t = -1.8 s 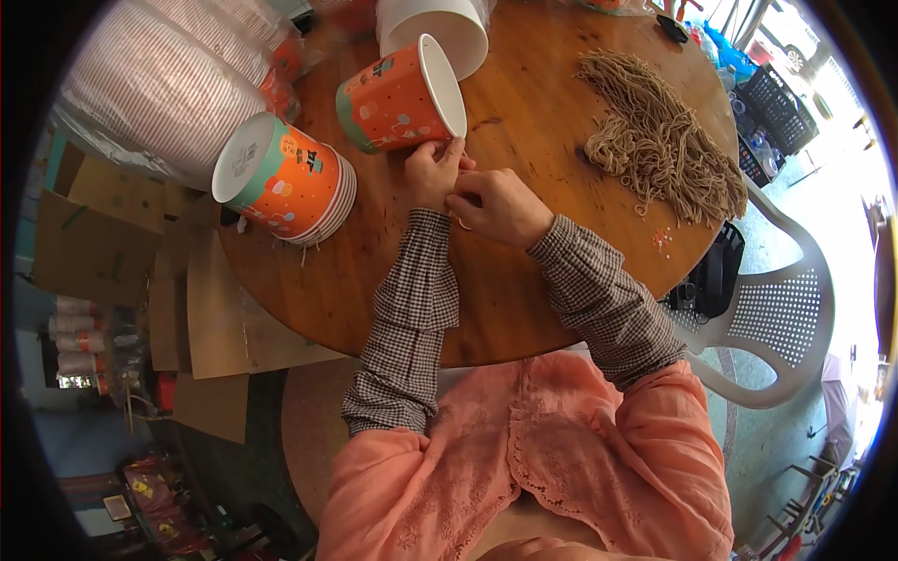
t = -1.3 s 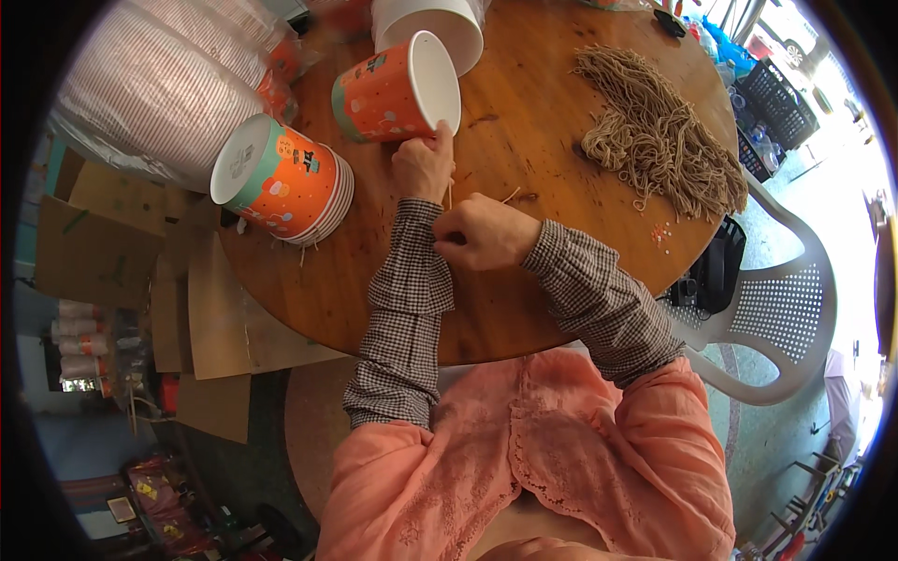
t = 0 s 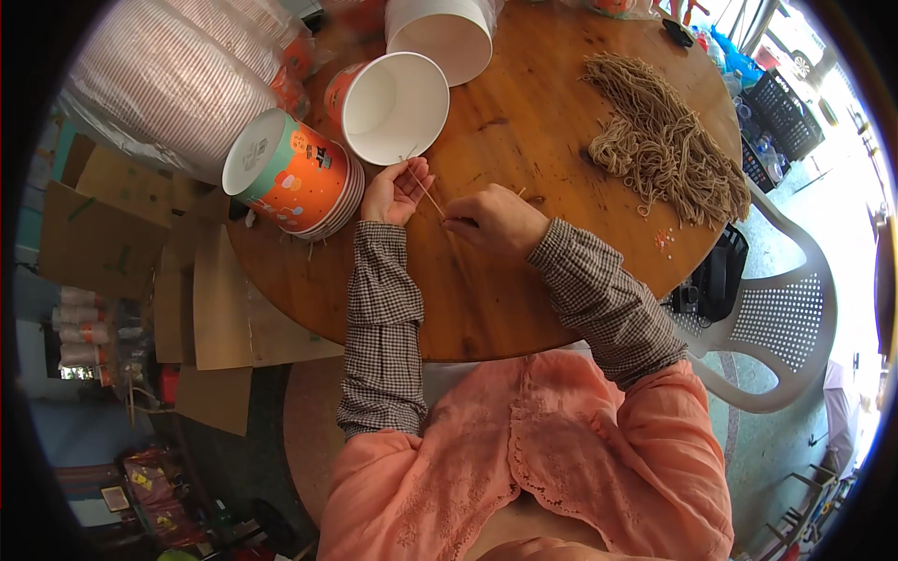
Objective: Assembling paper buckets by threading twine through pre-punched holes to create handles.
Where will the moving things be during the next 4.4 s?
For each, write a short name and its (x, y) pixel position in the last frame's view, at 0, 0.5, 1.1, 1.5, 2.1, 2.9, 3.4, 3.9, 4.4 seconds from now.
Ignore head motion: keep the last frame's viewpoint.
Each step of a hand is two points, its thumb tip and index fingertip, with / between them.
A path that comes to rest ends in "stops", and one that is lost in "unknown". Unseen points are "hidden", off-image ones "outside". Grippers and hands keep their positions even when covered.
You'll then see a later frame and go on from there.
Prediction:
orange printed paper bucket: (389, 107) (390, 101) (383, 109) (470, 110) (518, 93) stops
piece of brown twine: (434, 202) (435, 216) (466, 157) (495, 179) (501, 149) (488, 146) (490, 170) (498, 167) (496, 176)
left hand: (405, 159)/(413, 156) (418, 147)/(420, 159) (368, 164)/(378, 172) (434, 155)/(415, 159) (478, 154)/(497, 155) (468, 153)/(480, 156) (476, 164)/(477, 170) (431, 146)/(464, 167) (467, 153)/(474, 169)
right hand: (457, 227)/(458, 222) (453, 243)/(449, 236) (576, 119)/(560, 109) (564, 116)/(558, 102) (534, 119)/(526, 111) (526, 124)/(519, 118) (490, 143)/(486, 152) (495, 148)/(493, 153) (491, 157)/(492, 158)

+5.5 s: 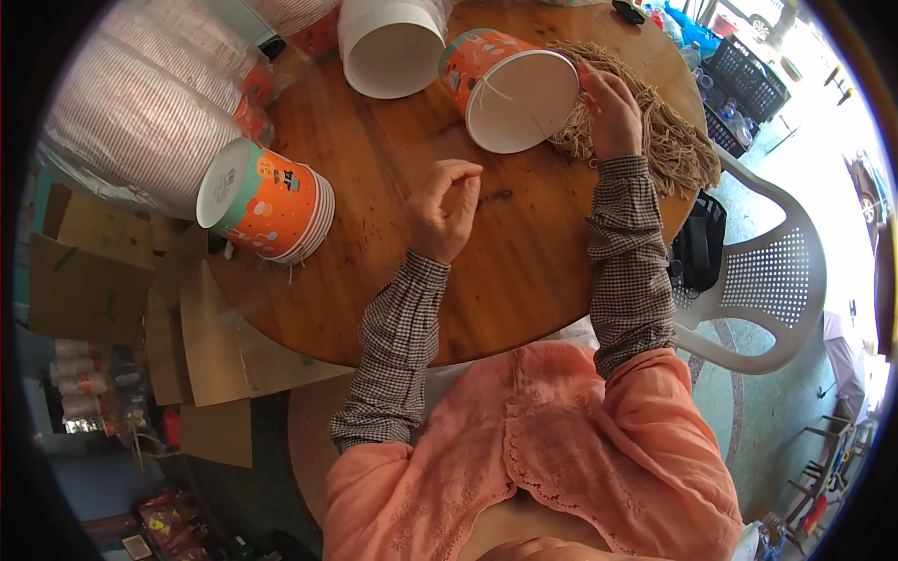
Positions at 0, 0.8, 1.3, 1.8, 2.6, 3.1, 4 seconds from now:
orange printed paper bucket: (509, 88) (394, 106) (411, 101) (408, 104) (393, 118) (376, 119) (379, 117)
piece of brown twine: (502, 95) (448, 138) (443, 140) (445, 143) (443, 152) (446, 135) (446, 147)
left hand: (475, 175)/(474, 168) (452, 140)/(432, 125) (438, 149)/(424, 133) (443, 155)/(422, 132) (437, 152)/(434, 149) (443, 146)/(445, 137) (445, 152)/(446, 142)
right hand: (595, 72)/(588, 68) (457, 131)/(456, 134) (455, 140)/(455, 139) (453, 143)/(456, 140) (448, 147)/(452, 142) (461, 157)/(458, 150) (456, 146)/(452, 136)

